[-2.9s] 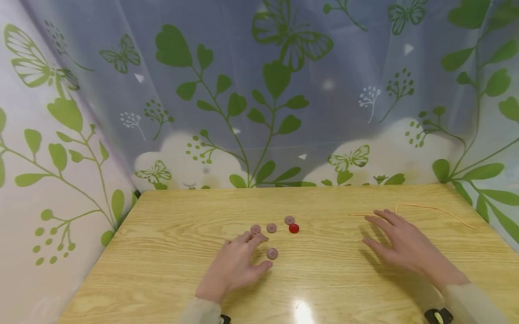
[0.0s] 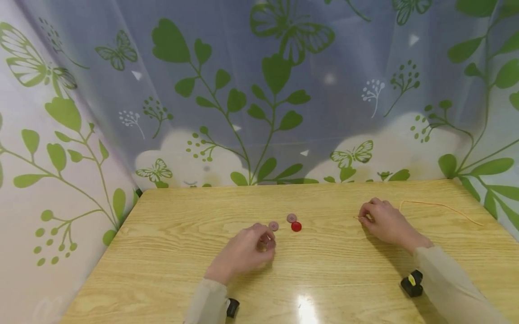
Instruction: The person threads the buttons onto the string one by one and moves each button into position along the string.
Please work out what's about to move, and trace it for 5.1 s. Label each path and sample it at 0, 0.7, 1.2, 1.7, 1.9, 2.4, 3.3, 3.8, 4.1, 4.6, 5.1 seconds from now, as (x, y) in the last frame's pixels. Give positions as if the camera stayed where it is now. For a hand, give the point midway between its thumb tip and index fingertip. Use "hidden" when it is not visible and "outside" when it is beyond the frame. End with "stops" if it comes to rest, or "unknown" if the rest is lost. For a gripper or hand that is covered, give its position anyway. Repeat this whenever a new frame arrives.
pinkish-brown round button: (272, 245) (278, 235) (283, 233) (288, 233) (290, 233) (296, 232) (301, 233) (302, 234) stops
thin yellow string: (416, 202) (410, 219) (406, 225) hidden hidden hidden hidden hidden hidden hidden hidden
left hand: (273, 241) (278, 232) (282, 232) (286, 232) (289, 231) (296, 230) (299, 231) stops
right hand: (354, 217) (348, 217) (340, 218) (326, 223) (322, 225) (312, 228) (305, 231) (303, 232) stops

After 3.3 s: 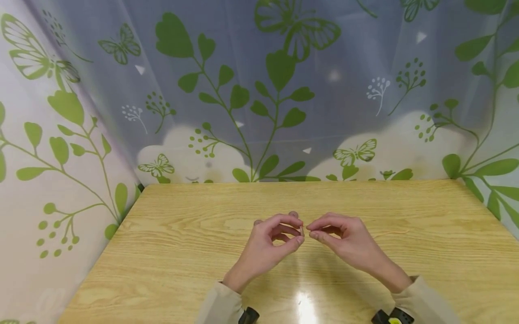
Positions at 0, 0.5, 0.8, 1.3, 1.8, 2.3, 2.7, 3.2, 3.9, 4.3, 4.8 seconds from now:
pinkish-brown round button: (302, 230) (303, 232) (304, 232) (305, 232) (306, 234) (303, 236) (302, 237) (306, 240) (310, 240) (315, 242) (322, 244)
thin yellow string: hidden hidden hidden hidden hidden hidden hidden hidden (315, 245) (322, 245) (333, 249)
left hand: (301, 229) (302, 229) (303, 229) (302, 232) (302, 231) (299, 233) (298, 234) (296, 234) (293, 235) (290, 233) (284, 232)
right hand: (307, 229) (305, 230) (304, 231) (306, 232) (306, 233) (303, 233) (300, 234) (303, 237) (305, 237) (310, 238) (316, 240)

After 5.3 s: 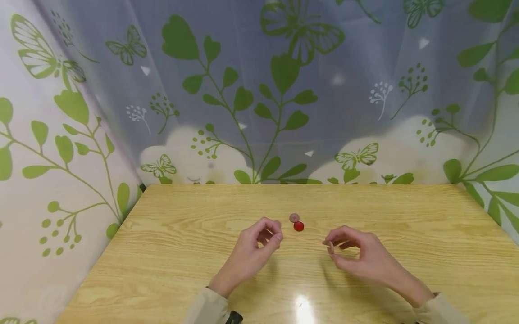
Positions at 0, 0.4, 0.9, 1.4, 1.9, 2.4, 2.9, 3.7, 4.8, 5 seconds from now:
pinkish-brown round button: (332, 248) (339, 248) (344, 249) (352, 248) (357, 248) (362, 249) (366, 251) (376, 256) (382, 260) (383, 261)
thin yellow string: (342, 252) (333, 247) (334, 246) (331, 244) (327, 242) (324, 241) (323, 241) (321, 242) stops
left hand: (281, 232) (278, 230) (272, 230) (267, 229) (263, 228) (259, 227) (257, 227) (254, 225) (249, 222) (248, 222)
right hand: (324, 244) (331, 244) (336, 243) (343, 244) (348, 245) (352, 245) (357, 248) (365, 254) (372, 257) (372, 258)

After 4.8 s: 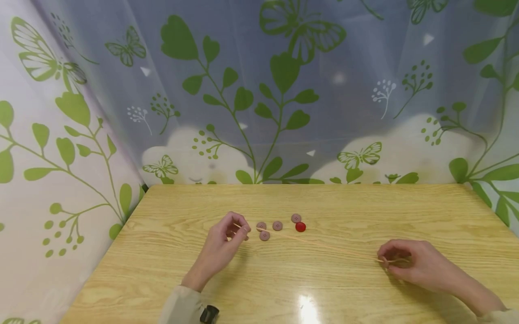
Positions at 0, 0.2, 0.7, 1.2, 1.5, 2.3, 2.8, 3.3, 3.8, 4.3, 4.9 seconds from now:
thin yellow string: (321, 247) (321, 247) (320, 250) (320, 254) (321, 256) (319, 257) (316, 257) (313, 259) (309, 261) (307, 261) (304, 263)
left hand: (250, 223) (249, 223) (248, 225) (255, 230) (258, 232) (270, 235) (275, 236) (281, 236) (284, 237) stops
right hand: (375, 258) (375, 259) (375, 259) (381, 258) (387, 256) (355, 244) (326, 244) (306, 240) (294, 239) stops

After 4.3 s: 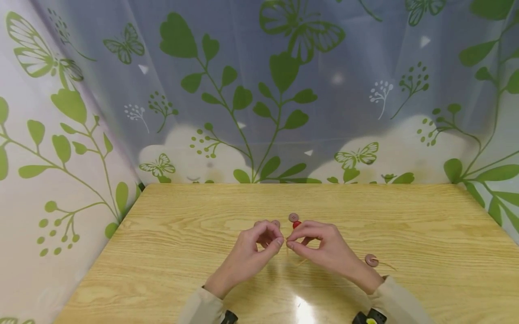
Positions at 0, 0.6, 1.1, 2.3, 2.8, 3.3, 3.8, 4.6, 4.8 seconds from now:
pinkish-brown round button: (262, 235) (262, 235) (262, 235) (262, 235) (262, 235) (261, 237) (261, 237) (268, 228) (272, 228)
left hand: (282, 236) (283, 239) (280, 238) (263, 233) (264, 233) (264, 233) (264, 234) (271, 226) (274, 226)
right hand: (289, 239) (291, 239) (289, 240) (298, 238) stops

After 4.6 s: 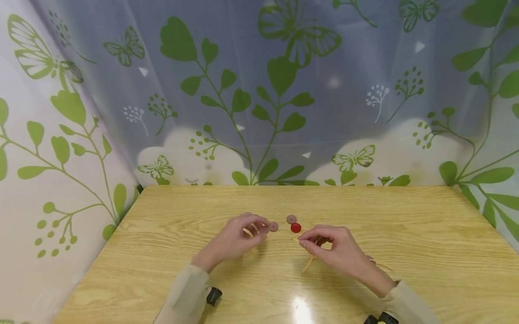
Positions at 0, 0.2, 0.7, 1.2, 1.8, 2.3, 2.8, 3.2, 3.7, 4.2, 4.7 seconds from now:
pinkish-brown round button: (267, 229) (270, 229) (283, 235) (287, 240) (290, 242) (291, 244) (292, 245) (292, 248) (291, 247) (293, 250) (294, 254)
left hand: (269, 227) (273, 227) (283, 233) (287, 237) (290, 239) (289, 241) (289, 241) (289, 244) stops
right hand: (299, 239) (299, 238) (297, 239) (297, 240) (296, 241) (295, 242) (296, 243) (295, 244) (294, 244) (292, 246) (293, 250)

